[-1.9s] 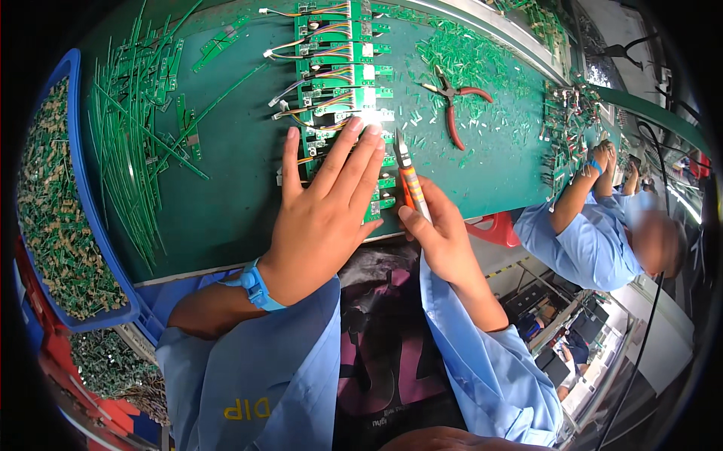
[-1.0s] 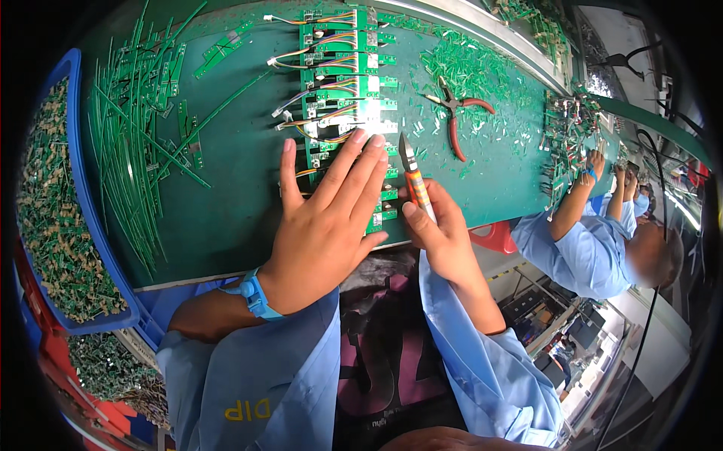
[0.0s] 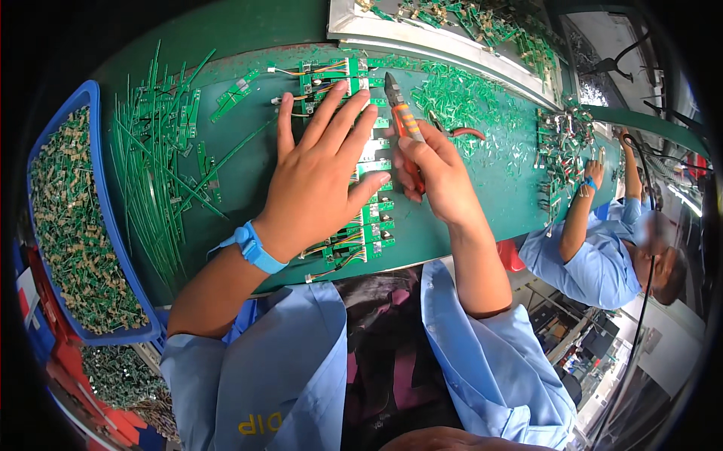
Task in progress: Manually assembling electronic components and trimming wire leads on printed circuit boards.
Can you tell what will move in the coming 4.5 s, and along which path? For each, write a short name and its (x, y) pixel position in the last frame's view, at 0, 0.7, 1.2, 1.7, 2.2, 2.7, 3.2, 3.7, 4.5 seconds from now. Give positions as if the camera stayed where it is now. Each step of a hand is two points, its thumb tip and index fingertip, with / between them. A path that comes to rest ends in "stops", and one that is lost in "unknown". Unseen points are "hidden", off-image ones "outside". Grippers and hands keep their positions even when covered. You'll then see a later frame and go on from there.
green circuit board panel with wires: (352, 156) (352, 157) (322, 155) (290, 155) (300, 164) (305, 162) (314, 152) (306, 155) (357, 148)
orange-handled cutters: (406, 124) (434, 197) (482, 198) stops
left hand: (375, 175)/(372, 111) (366, 172)/(376, 114) (343, 116)/(343, 59) (294, 70)/(286, 40) (249, 266)/(236, 226) (311, 265)/(302, 205) (331, 254)/(320, 190) (342, 257)/(291, 187) (385, 244)/(403, 173)
right hand: (403, 145)/(387, 136) (429, 226)/(426, 197) (460, 222)/(486, 196) (351, 252)/(375, 195) (392, 119)/(392, 86) (383, 151)/(426, 105) (378, 207)/(389, 161) (374, 190)/(387, 141) (302, 262)/(303, 219)

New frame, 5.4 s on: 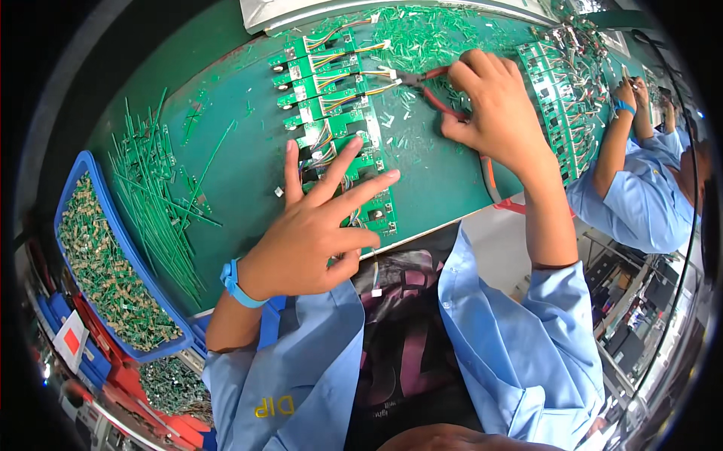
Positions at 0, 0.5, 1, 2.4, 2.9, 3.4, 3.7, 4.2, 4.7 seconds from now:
green circuit board panel with wires: (339, 130) (338, 125) (337, 138) (341, 132) (342, 129) (343, 126) (340, 124) (349, 130) (353, 134)
red-handled pliers: (432, 87) (421, 138) (418, 139) (429, 217) (421, 184) (414, 136) (410, 135) (428, 92) (412, 93)
left hand: (360, 257)/(360, 243) (355, 257)/(353, 257) (448, 272)/(455, 260) (372, 217)/(372, 167) unknown
right hand: (449, 106)/(457, 88) (453, 152)/(473, 152) (413, 156)/(429, 138) (446, 221)/(449, 216) (429, 193)/(442, 197) (425, 137)/(431, 151) (420, 140)/(435, 152) (430, 89)/(432, 112) (424, 105)/(438, 110)

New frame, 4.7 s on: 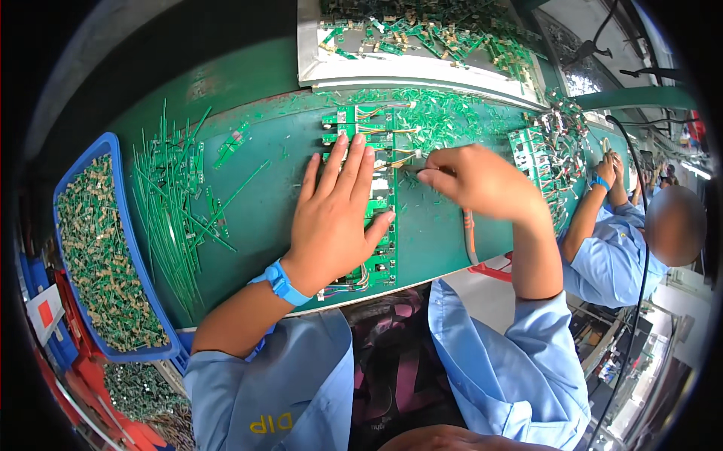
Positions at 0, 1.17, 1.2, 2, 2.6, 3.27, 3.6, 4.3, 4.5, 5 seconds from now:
red-handled pliers: (423, 168) (461, 115) (462, 116) (484, 142) stops
long green board edge strip: hidden hidden hidden hidden hidden hidden hidden hidden (412, 205) (406, 119)
right hand: (431, 180)/(440, 185) (449, 131)/(459, 136) (458, 126)/(466, 131) (391, 197)/(398, 211) (397, 165)/(398, 179) (388, 206)/(396, 227) (383, 222)/(391, 242) (393, 235)/(403, 242) (418, 238)/(429, 248) (443, 213)/(437, 221)

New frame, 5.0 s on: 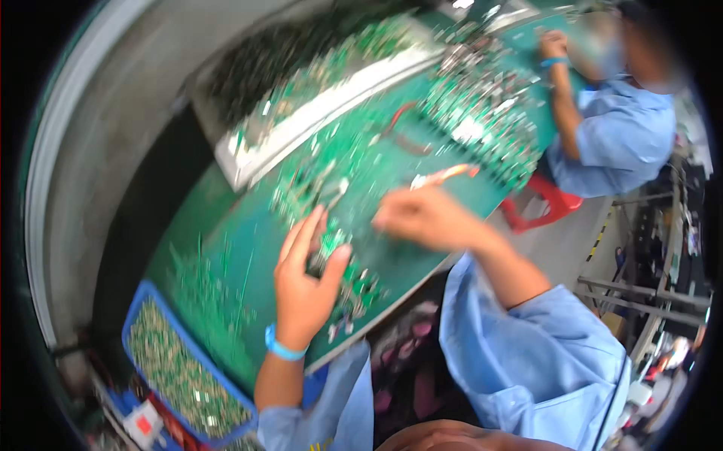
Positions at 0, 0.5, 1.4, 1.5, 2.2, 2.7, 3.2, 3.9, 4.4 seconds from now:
long green board edge strip: (309, 174) (250, 119) (249, 109) (254, 90) (257, 94) (266, 85) (161, 244) hidden hidden
left hand: (345, 254)/(322, 213) (231, 120)/(239, 116) (235, 106)/(250, 92) (249, 92)/(260, 82) (239, 103)/(239, 91) (255, 81)/(270, 73) (166, 230)/(179, 218) (323, 227)/(288, 187) (330, 219)/(288, 178)
right hand: (386, 222)/(388, 231) (295, 129)/(297, 140) (277, 127)/(272, 137) (285, 120)/(279, 130) (297, 129)/(292, 139) (311, 134)/(304, 144) (315, 164)/(314, 162) (315, 191)/(327, 196) (334, 92)/(340, 84)

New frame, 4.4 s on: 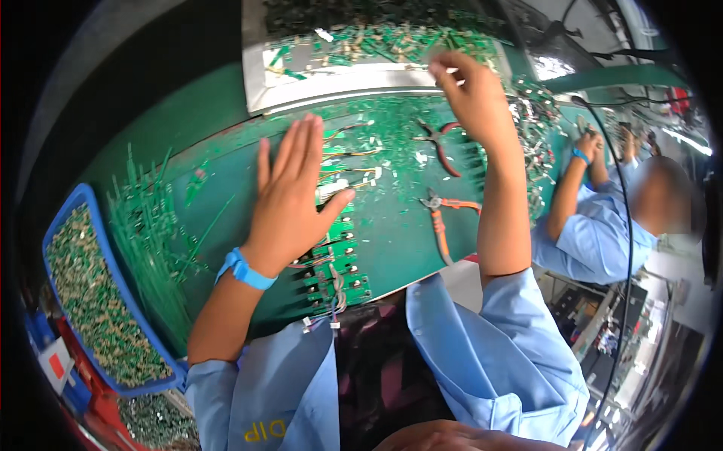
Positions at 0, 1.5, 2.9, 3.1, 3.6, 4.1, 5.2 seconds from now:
orange-handled cutters: (445, 215) (393, 161) (389, 195) (387, 194) (426, 180) (396, 229) (392, 258)
left hand: (350, 189)/(333, 124) (317, 161)/(330, 149) (349, 282)/(336, 212) (350, 280)/(334, 209) (351, 279)/(337, 209) (354, 300)/(349, 245) (349, 294)/(351, 241)
right hand: (432, 71)/(436, 66) (410, 170)/(404, 142) (410, 193)/(401, 171) (418, 196)/(399, 167) (445, 194)/(447, 172) (420, 233)/(414, 214) (422, 263)/(414, 241)

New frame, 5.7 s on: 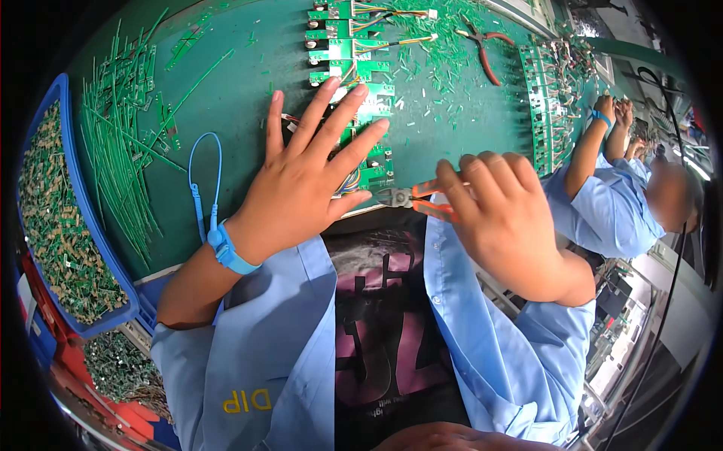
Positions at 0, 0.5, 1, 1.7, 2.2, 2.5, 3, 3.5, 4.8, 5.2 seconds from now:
green circuit board panel with wires: (350, 90) (349, 91) (349, 89) (348, 84) (350, 78) (352, 84) (349, 81) (351, 58) stops
orange-handled cutters: (427, 200) (419, 190) (480, 145) (480, 131) stops
small wired circuit board: hidden hidden hidden hidden hidden hidden (377, 175) (377, 164) (375, 145) (379, 158)
left hand: (357, 194)/(377, 128) (356, 190)/(378, 137) (354, 188)/(374, 143) (354, 190)/(371, 151) (366, 190)/(370, 146) (363, 191)/(374, 150) (368, 208)/(375, 155) (379, 175)/(384, 144) (363, 161)/(356, 154) (367, 159)/(364, 154)
right hand: (455, 197)/(447, 163) (448, 196)/(442, 163) (492, 173)/(497, 141) (381, 172)/(390, 184) (387, 169)/(396, 191) (397, 167)/(403, 192) (395, 190)/(394, 200) (401, 187)/(396, 179) (393, 164)/(384, 176) (485, 111)/(498, 86)

